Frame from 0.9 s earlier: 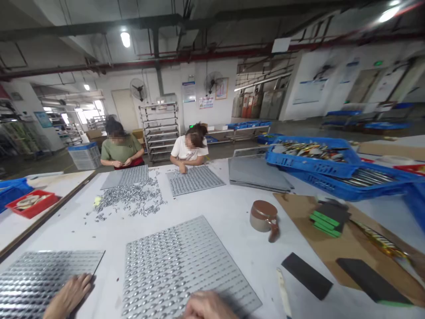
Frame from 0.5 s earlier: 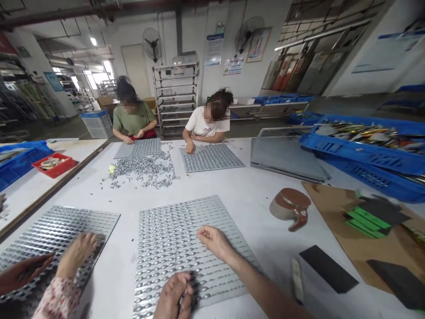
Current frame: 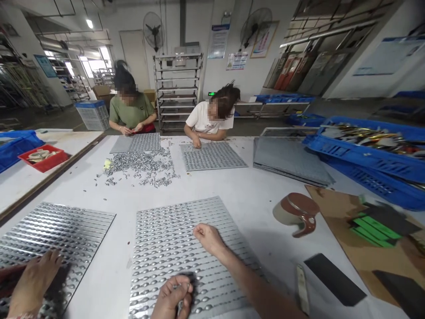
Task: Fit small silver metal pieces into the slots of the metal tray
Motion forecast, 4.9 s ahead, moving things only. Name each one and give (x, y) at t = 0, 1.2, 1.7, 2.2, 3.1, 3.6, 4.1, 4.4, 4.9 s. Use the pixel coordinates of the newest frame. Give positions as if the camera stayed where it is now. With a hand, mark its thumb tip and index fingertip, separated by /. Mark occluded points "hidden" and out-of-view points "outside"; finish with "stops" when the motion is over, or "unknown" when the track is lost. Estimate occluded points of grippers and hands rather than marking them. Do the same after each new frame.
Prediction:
handful of small silver metal pieces: (180, 301) hidden hidden (189, 300) (188, 302) (192, 311) (193, 312) outside hidden
small silver metal piece: hidden hidden hidden hidden hidden hidden (198, 280) (204, 248) (197, 247)
right hand: (196, 233)/(193, 235) (198, 237)/(197, 243) (191, 275)/(190, 282) (202, 269)/(201, 280) (200, 253)/(201, 261) (200, 299)/(198, 308) (204, 281)/(202, 291) (204, 249)/(203, 251) (200, 249)/(196, 249)

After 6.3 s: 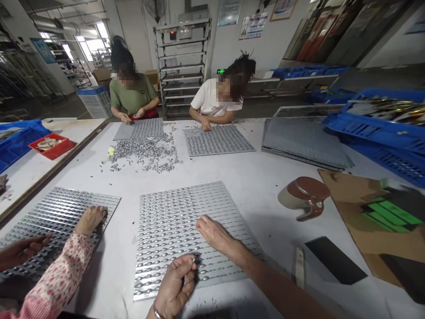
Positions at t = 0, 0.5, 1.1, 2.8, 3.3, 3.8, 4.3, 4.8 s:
handful of small silver metal pieces: hidden hidden (190, 284) hidden (198, 299) (195, 288) stops
small silver metal piece: (194, 260) (192, 253) (199, 229) hidden hidden hidden hidden hidden
small silver metal piece: hidden hidden hidden hidden hidden (199, 264) (209, 241) (201, 241)
left hand: (193, 260)/(193, 259) (193, 260)/(192, 264) (196, 259)/(195, 270) unknown
right hand: (198, 227)/(196, 230) (195, 255)/(194, 258) (201, 231)/(201, 236) (196, 259)/(193, 266) (201, 286)/(199, 291) (204, 264)/(203, 274) (210, 245)/(209, 250) (205, 242)/(199, 247)

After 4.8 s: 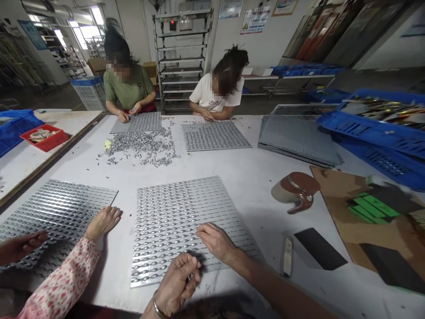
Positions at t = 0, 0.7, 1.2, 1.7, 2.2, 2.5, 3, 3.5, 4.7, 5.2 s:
small silver metal piece: hidden (194, 255) (192, 251) (201, 236) (199, 238) hidden hidden hidden hidden hidden
small silver metal piece: hidden hidden hidden hidden hidden (196, 259) (203, 236) (200, 240) (201, 244) (201, 246)
left hand: (197, 254)/(197, 266) (194, 256)/(193, 257) (194, 252)/(192, 259) (193, 251)/(198, 256) (193, 252)/(197, 249) (197, 255)/(198, 246) (194, 255)/(196, 258) (198, 260)/(197, 261) (194, 251)/(191, 265) (190, 248)/(196, 258)
right hand: (201, 233)/(195, 239) (199, 231)/(197, 236) (193, 251)/(193, 253) (205, 236)/(203, 240) (201, 239)/(201, 243) (196, 259)/(197, 262) (205, 238)/(202, 240) (203, 239)/(201, 245) (205, 245)/(204, 254) (205, 246)/(205, 254)

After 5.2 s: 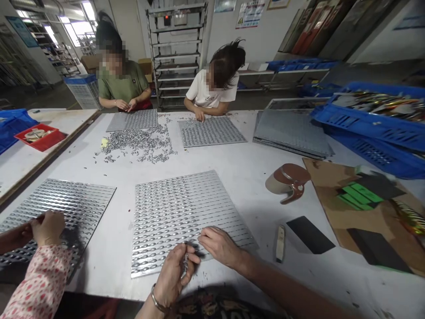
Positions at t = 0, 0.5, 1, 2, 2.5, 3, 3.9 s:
handful of small silver metal pieces: (184, 265) (190, 270) (191, 278) (188, 271) (192, 282) (187, 267) hidden
left hand: (187, 239)/(193, 249) (190, 241)/(197, 257) (195, 244)/(198, 262) (190, 243)/(202, 256) (189, 249)/(189, 244) (183, 244)/(191, 250) (188, 246)/(191, 253)
right hand: (201, 237)/(202, 246) (194, 261)/(195, 273) (198, 268)/(198, 277) (203, 242)/(200, 242) (198, 269)/(200, 273) (201, 247)/(202, 252) unknown

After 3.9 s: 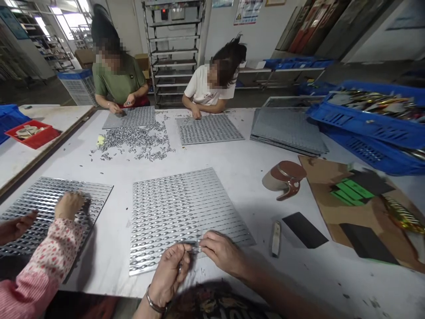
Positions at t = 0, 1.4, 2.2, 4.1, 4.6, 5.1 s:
handful of small silver metal pieces: hidden (176, 264) (174, 262) hidden hidden (177, 246)
left hand: (186, 243)/(190, 249) (183, 246)/(182, 243) (181, 246)/(181, 243) unknown

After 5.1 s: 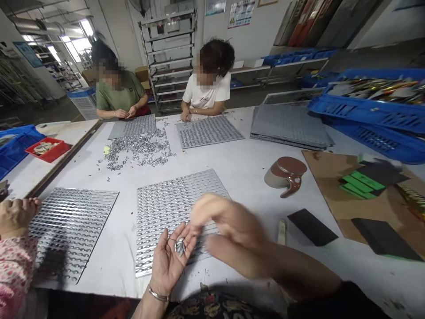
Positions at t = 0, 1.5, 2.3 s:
left hand: (170, 226)/(182, 223) (184, 203)/(189, 207) (174, 200)/(179, 194)
right hand: (188, 237)/(181, 237) (188, 199)/(188, 201) (197, 192)/(201, 194)

